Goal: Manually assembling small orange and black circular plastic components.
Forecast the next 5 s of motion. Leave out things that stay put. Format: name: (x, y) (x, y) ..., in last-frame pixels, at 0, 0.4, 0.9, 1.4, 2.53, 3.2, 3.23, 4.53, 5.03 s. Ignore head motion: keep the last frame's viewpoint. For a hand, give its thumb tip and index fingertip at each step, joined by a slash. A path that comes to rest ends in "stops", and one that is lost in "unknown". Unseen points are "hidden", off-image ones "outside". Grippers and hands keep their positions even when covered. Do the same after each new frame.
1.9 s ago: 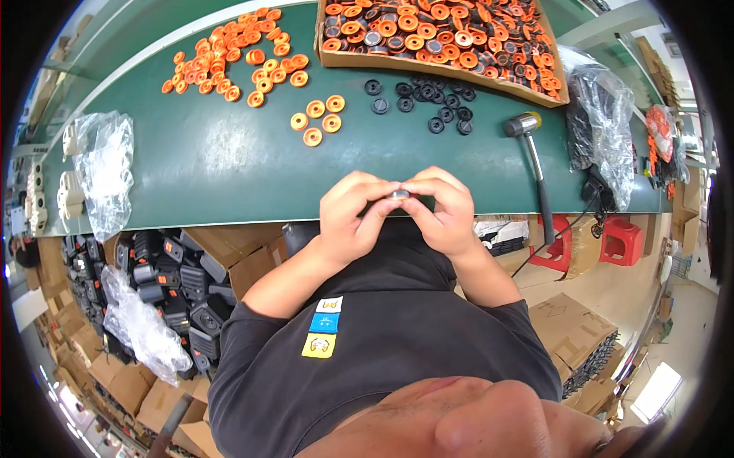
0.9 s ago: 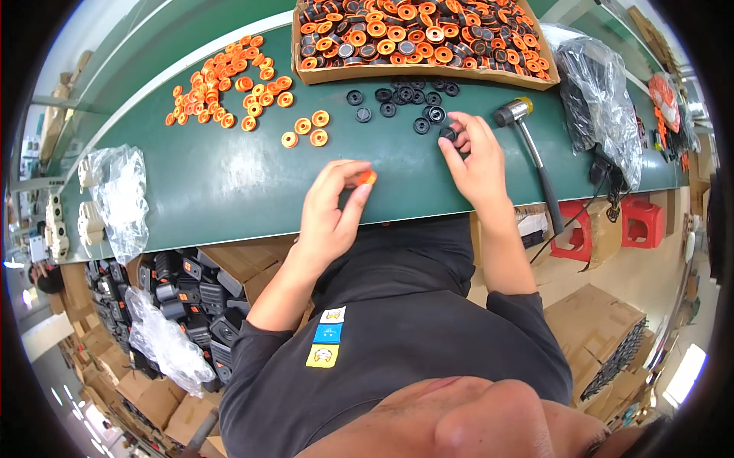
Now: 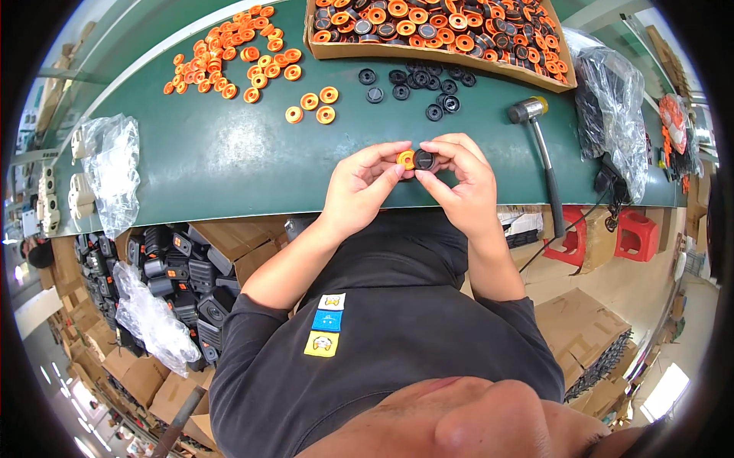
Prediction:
orange plastic disc: (406, 160) (405, 160) (406, 159) (405, 155) (397, 152) (409, 185) (409, 185) (393, 178) (371, 195)
black plastic cap: (423, 159) (414, 159) (409, 159) (407, 156) (397, 159) (408, 191) (407, 190) (394, 173) (374, 194)
left hand: (400, 168)/(409, 144) (401, 169)/(411, 144) (396, 171)/(406, 143) (395, 170)/(403, 139) (390, 159)/(393, 138) (394, 192)/(405, 173) (394, 192)/(405, 174) (387, 181)/(390, 157) (376, 197)/(373, 182)
right hand: (421, 172)/(423, 143) (414, 173)/(414, 146) (410, 168)/(412, 146) (407, 166)/(410, 144) (400, 171)/(402, 143) (404, 199)/(408, 177) (405, 198)/(408, 177) (398, 185)/(400, 164) (379, 200)/(384, 185)

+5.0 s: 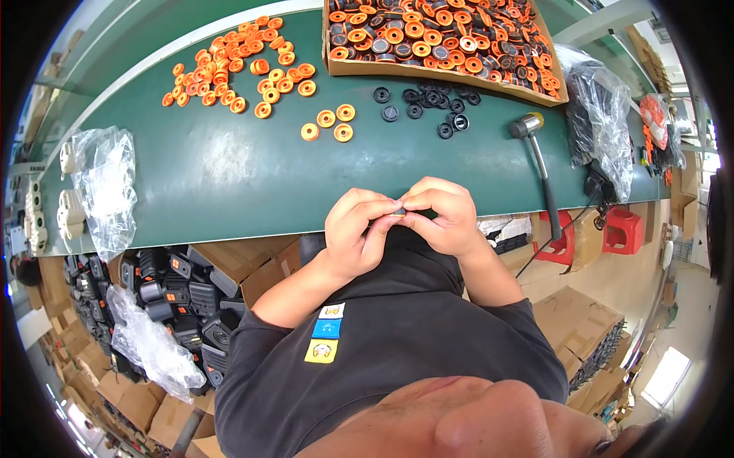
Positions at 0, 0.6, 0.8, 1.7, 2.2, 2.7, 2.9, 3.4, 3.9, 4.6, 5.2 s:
orange plastic disc: (310, 132) (310, 132) (315, 139) (417, 180) (416, 178) (413, 175) (417, 174) (417, 172) (416, 171) (410, 172) (420, 177)
black plastic cap: (460, 121) (460, 121) (460, 125) (457, 170) (430, 175) (427, 176) (430, 173) (421, 172) (416, 169) (410, 173) (418, 182)
left hand: (398, 213)/(397, 199) (337, 158)/(324, 124) (330, 160)/(326, 134) (413, 189)/(413, 165) (411, 189)/(415, 166) (413, 190)/(416, 161) (415, 190)/(417, 160) (409, 188)/(412, 157) (404, 185)/(409, 156) (402, 171)/(402, 150) (409, 187)/(413, 163)
right hand: (400, 216)/(405, 201) (517, 76)/(525, 65) (452, 145)/(453, 124) (451, 180)/(455, 158) (426, 186)/(432, 161) (422, 187)/(424, 162) (426, 186)/(429, 161) (420, 184)/(423, 161) (416, 182)/(419, 161) (409, 184)/(410, 159) (415, 188)/(414, 168)

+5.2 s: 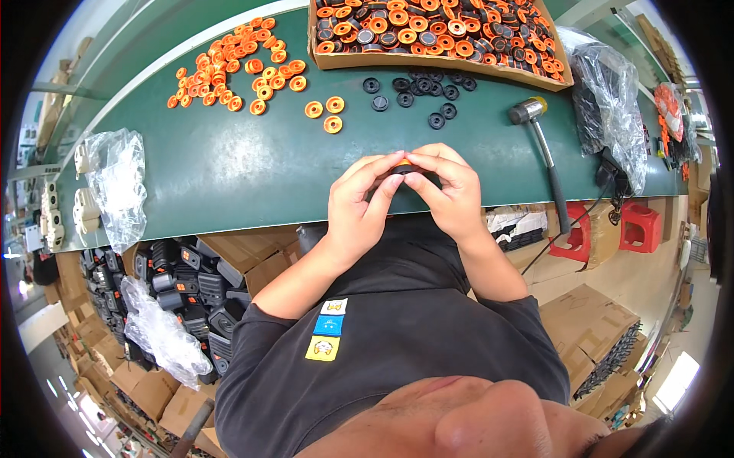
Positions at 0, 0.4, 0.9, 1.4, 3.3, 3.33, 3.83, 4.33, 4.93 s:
orange plastic disc: (333, 124) (333, 124) (333, 124) (333, 124) (402, 161) (402, 163) (399, 159) (401, 160) (403, 165)
black plastic cap: (436, 120) (436, 120) (436, 120) (436, 120) (455, 129) (455, 128) (414, 155) (414, 159) (409, 164)
left hand: (397, 176)/(401, 152) (394, 186)/(398, 166) (397, 184)/(398, 169) (392, 180)/(394, 159) (394, 161)/(401, 148) (396, 159)/(404, 147) (393, 168)/(396, 143) (397, 169)/(403, 146) (396, 173)/(404, 150)
right hand: (405, 178)/(403, 157) (407, 188)/(404, 173) (404, 194)/(404, 173) (402, 186)/(397, 158) (453, 128)/(450, 123) (455, 128)/(451, 124) (416, 167)/(413, 141) (413, 172)/(421, 148) (407, 179)/(414, 151)

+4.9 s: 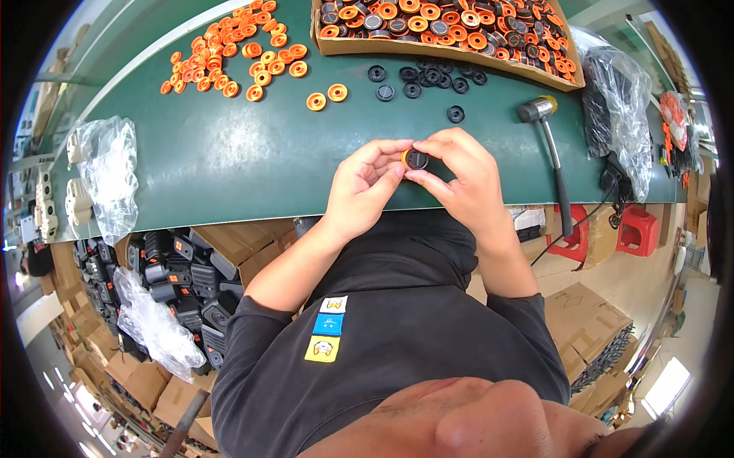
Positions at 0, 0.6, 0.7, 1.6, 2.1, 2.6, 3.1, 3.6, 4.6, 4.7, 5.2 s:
orange plastic disc: (409, 159) (409, 160) (409, 160) (409, 160) (412, 155) (418, 163) (421, 182) (417, 185) (416, 185) (416, 185) (413, 177)
black plastic cap: (416, 159) (414, 161) (414, 162) (411, 160) (412, 160) (419, 164) (420, 181) (416, 184) stops
left hand: (401, 167)/(410, 143) (400, 168)/(406, 145) (402, 169)/(407, 143) (400, 170)/(405, 146) (402, 157)/(405, 138) (408, 161)/(420, 145) (400, 170)/(423, 160) (396, 174)/(421, 164) (390, 178)/(413, 165) (391, 177)/(413, 164) (406, 187)/(407, 162)

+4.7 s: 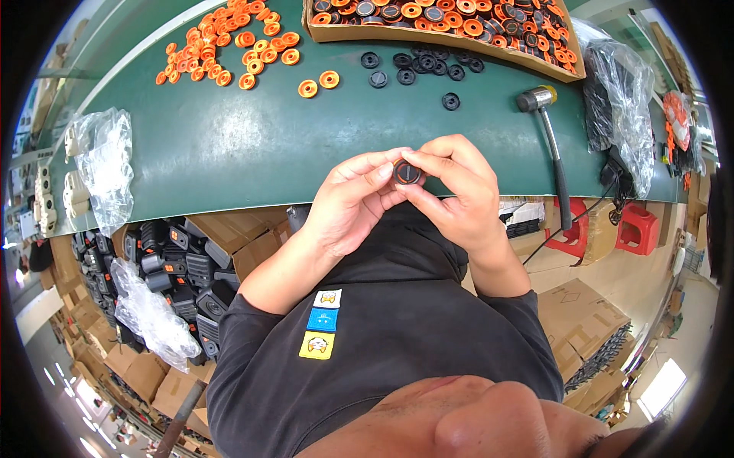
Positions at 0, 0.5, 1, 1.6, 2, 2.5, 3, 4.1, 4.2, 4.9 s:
orange plastic disc: (307, 88) (307, 88) (307, 88) (307, 88) (307, 88) (307, 88) (307, 88) (344, 123) (347, 127) (394, 151)
black plastic cap: (451, 101) (451, 101) (451, 101) (451, 101) (451, 101) (451, 101) (451, 101) (449, 108) (449, 110) (423, 148)
left hand: (382, 164)/(405, 151) (398, 174)/(399, 148) (401, 181)/(405, 163) (400, 169)/(403, 146) (393, 174)/(397, 153) (399, 182)/(402, 158) (404, 192)/(402, 175) (344, 132)/(344, 118) (350, 137)/(349, 121) (383, 148)/(394, 137)

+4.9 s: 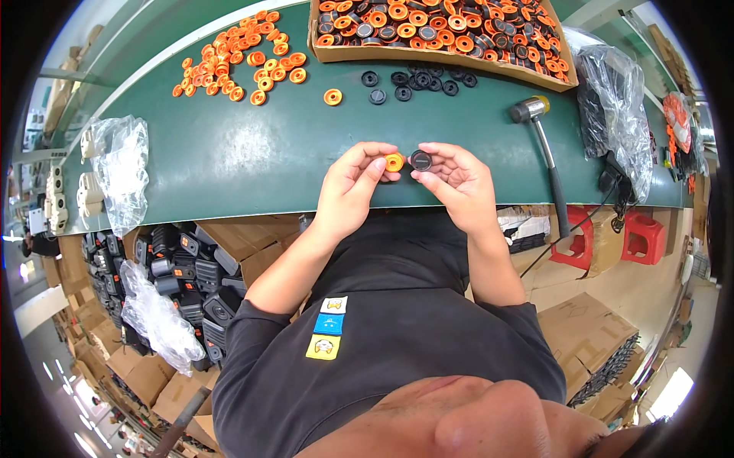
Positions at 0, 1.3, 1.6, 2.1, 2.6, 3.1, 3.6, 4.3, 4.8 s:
orange plastic disc: (393, 163) (383, 165) (391, 168) (387, 171) (389, 172) (388, 167) (399, 165) (395, 174) (406, 184)
black plastic cap: (420, 160) (398, 165) (401, 167) (393, 172) (391, 174) (389, 174) (397, 171) (394, 178) (406, 188)
left hand: (384, 161)/(394, 151) (384, 176)/(390, 151) (390, 180)/(396, 154) (388, 189)/(392, 156) (387, 190)/(389, 155) (381, 173)/(386, 152) (385, 177)/(394, 156) (386, 185)/(392, 169) (397, 196)/(401, 174)
right hand: (423, 174)/(420, 147) (404, 179)/(403, 151) (407, 182)/(406, 156) (401, 184)/(398, 161) (399, 187)/(395, 164) (398, 186)/(396, 157) (400, 181)/(401, 163) (399, 191)/(400, 174) (404, 199)/(409, 177)

